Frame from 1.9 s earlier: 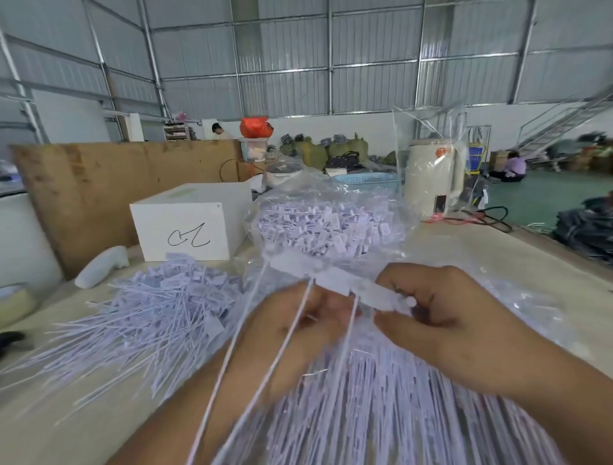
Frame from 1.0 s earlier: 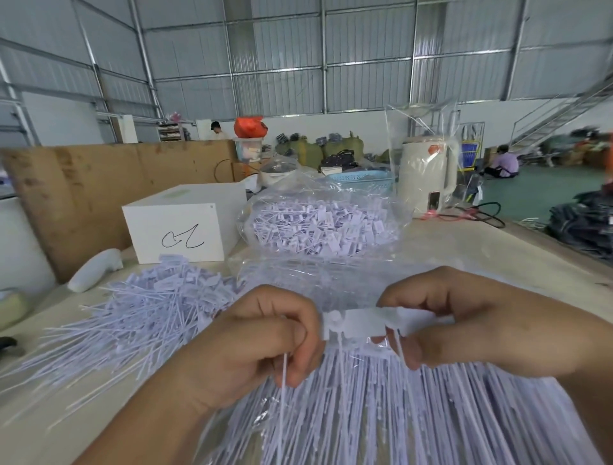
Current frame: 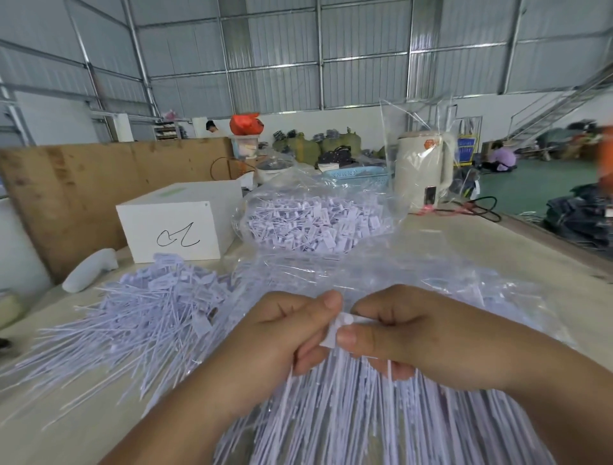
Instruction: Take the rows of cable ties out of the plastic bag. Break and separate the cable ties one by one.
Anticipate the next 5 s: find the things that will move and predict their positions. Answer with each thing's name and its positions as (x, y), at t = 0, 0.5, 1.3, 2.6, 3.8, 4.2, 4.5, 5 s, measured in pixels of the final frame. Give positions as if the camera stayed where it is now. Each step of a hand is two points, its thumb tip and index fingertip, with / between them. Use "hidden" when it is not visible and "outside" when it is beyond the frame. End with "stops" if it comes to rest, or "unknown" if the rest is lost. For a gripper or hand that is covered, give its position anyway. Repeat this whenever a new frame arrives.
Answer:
bunch of white tag cable ties: (333, 340) (322, 301) (326, 316) (319, 321) (345, 326) (334, 332) (319, 333) (327, 328)
left hand: (340, 298)/(294, 352) (285, 254)/(283, 326) (322, 281)/(325, 306) (327, 304)/(313, 322) (349, 303)/(363, 323) (336, 312)/(352, 310) (342, 329)/(335, 327) (351, 288)/(348, 299)
right hand: (335, 333)/(372, 354) (338, 258)/(371, 298) (343, 303)/(360, 333) (334, 304)/(391, 324) (359, 290)/(383, 337) (339, 304)/(357, 320) (336, 307)/(336, 344) (353, 248)/(373, 312)

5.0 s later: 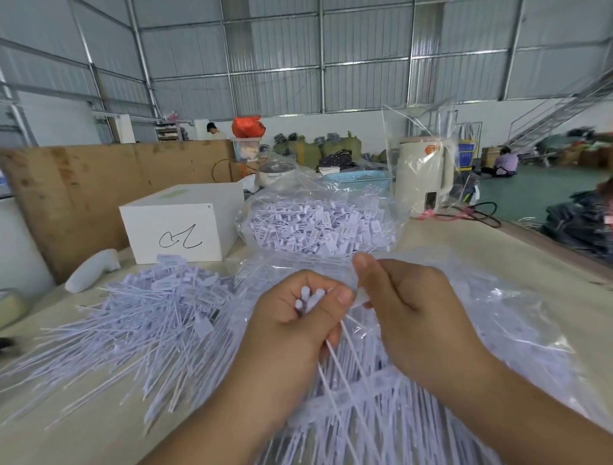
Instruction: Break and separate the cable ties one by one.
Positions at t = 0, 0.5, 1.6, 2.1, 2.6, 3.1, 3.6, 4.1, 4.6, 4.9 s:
bunch of white tag cable ties: (330, 331) (329, 333) (330, 323) (317, 330) (313, 319) (305, 323) (321, 328) (320, 341) (310, 311) (298, 320)
left hand: (355, 291)/(351, 303) (344, 286)/(347, 297) (350, 334)/(359, 304) (335, 339)/(309, 324) (341, 277)/(296, 299) (328, 295)/(321, 286) (325, 321)/(333, 319) (348, 333)/(356, 324) (319, 267)/(317, 271) (337, 298)/(338, 282)
right hand: (357, 253)/(376, 316) (353, 255)/(371, 305) (347, 310)/(340, 302) (349, 332)/(364, 364) (329, 278)/(369, 323) (321, 333)/(331, 340) (346, 319)/(382, 326) (342, 325)/(346, 312) (330, 271)/(361, 304) (341, 289)/(350, 284)

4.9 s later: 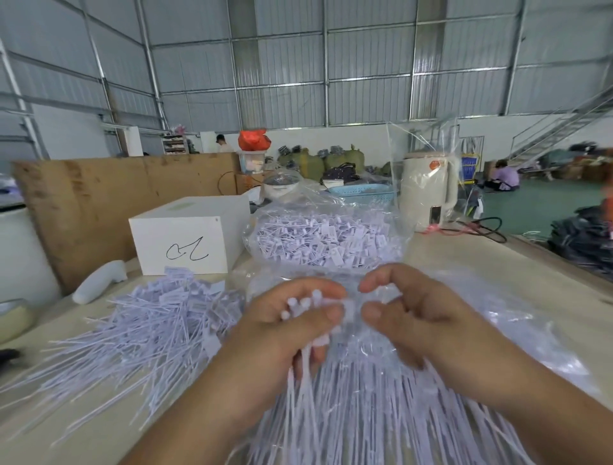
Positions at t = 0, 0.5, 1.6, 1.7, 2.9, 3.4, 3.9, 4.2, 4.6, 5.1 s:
bunch of white tag cable ties: (311, 340) (333, 370) (339, 344) (340, 345) hidden hidden (383, 436) (326, 386) (331, 347) (331, 368)
left hand: (351, 319)/(351, 302) (360, 363)/(362, 353) (374, 308)/(357, 312) (367, 322)/(367, 304) unknown
right hand: (356, 311)/(362, 304) (357, 340)/(369, 382) (355, 298)/(361, 304) (363, 306)/(345, 297) unknown

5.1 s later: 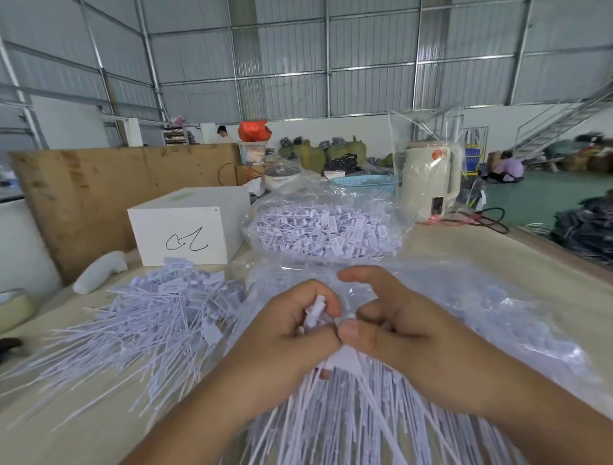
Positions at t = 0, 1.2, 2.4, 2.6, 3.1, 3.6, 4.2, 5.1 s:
bunch of white tag cable ties: (328, 355) (327, 330) (331, 344) (321, 337) (291, 317) (326, 302) (191, 290) hidden
left hand: (350, 339)/(343, 329) (359, 308)/(339, 301) (369, 360)/(346, 334) (345, 338)/(325, 320) (310, 297)/(293, 278) (376, 310)/(343, 284) (212, 276)/(196, 288) (393, 347)/(374, 343)
right hand: (345, 330)/(331, 276) (341, 301)/(358, 319) (326, 318)/(326, 302) (331, 312)/(325, 287) (279, 400)/(292, 289) (311, 336)/(286, 322) (305, 365)/(311, 365) (396, 327)/(364, 262)

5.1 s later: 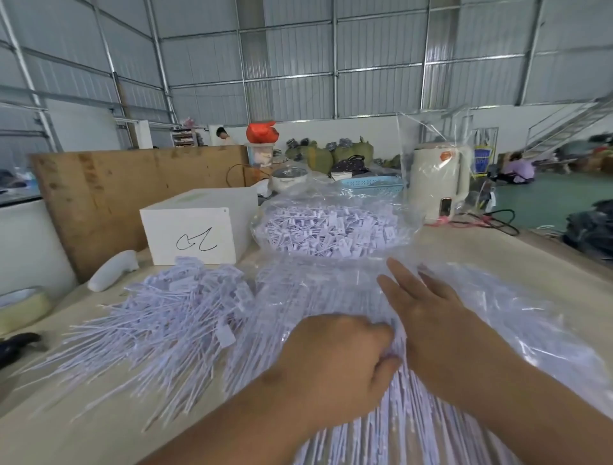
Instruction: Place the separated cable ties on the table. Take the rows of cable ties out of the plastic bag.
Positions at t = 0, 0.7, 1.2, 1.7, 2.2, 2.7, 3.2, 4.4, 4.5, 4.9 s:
row of white tag cable ties: hidden (404, 349) (411, 347) (399, 323) (415, 314) (403, 307) (380, 300) (348, 293) (343, 294) (364, 298)
left hand: (400, 348)/(381, 343) (380, 335)/(380, 317) (390, 339)/(393, 313) (382, 339)/(390, 304) (417, 323)/(421, 282) (377, 302)/(378, 299) (365, 300)/(363, 290) (364, 305)/(292, 287) (347, 283)/(279, 284) (339, 301)/(279, 302)
right hand: (403, 328)/(372, 263) (456, 342)/(444, 337) (458, 323)/(468, 323) (403, 297)/(426, 295) (413, 314)/(414, 310) (409, 300)/(462, 327) (440, 298)/(399, 267) (394, 307)/(363, 303) (368, 326)/(364, 324) (423, 262)/(415, 283)

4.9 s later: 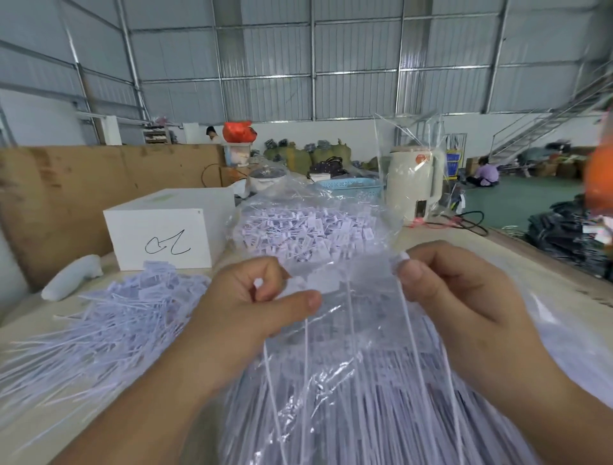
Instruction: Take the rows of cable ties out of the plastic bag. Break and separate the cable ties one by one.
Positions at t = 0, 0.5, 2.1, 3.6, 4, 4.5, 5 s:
row of white tag cable ties: (347, 302) (359, 310) (316, 292) (333, 264) (344, 297) (327, 331) (331, 341)
left hand: (321, 306)/(258, 309) (356, 316)/(305, 341) (273, 280)/(275, 271) (284, 287)/(291, 270) (302, 342)/(300, 297) (332, 328)/(332, 294) (331, 358)/(309, 352)
right hand: (408, 264)/(399, 285) (375, 263)/(374, 276) (360, 295)/(363, 315) (412, 255)/(403, 234) (431, 294)/(412, 289) (337, 330)/(320, 324) (356, 341)/(383, 366)

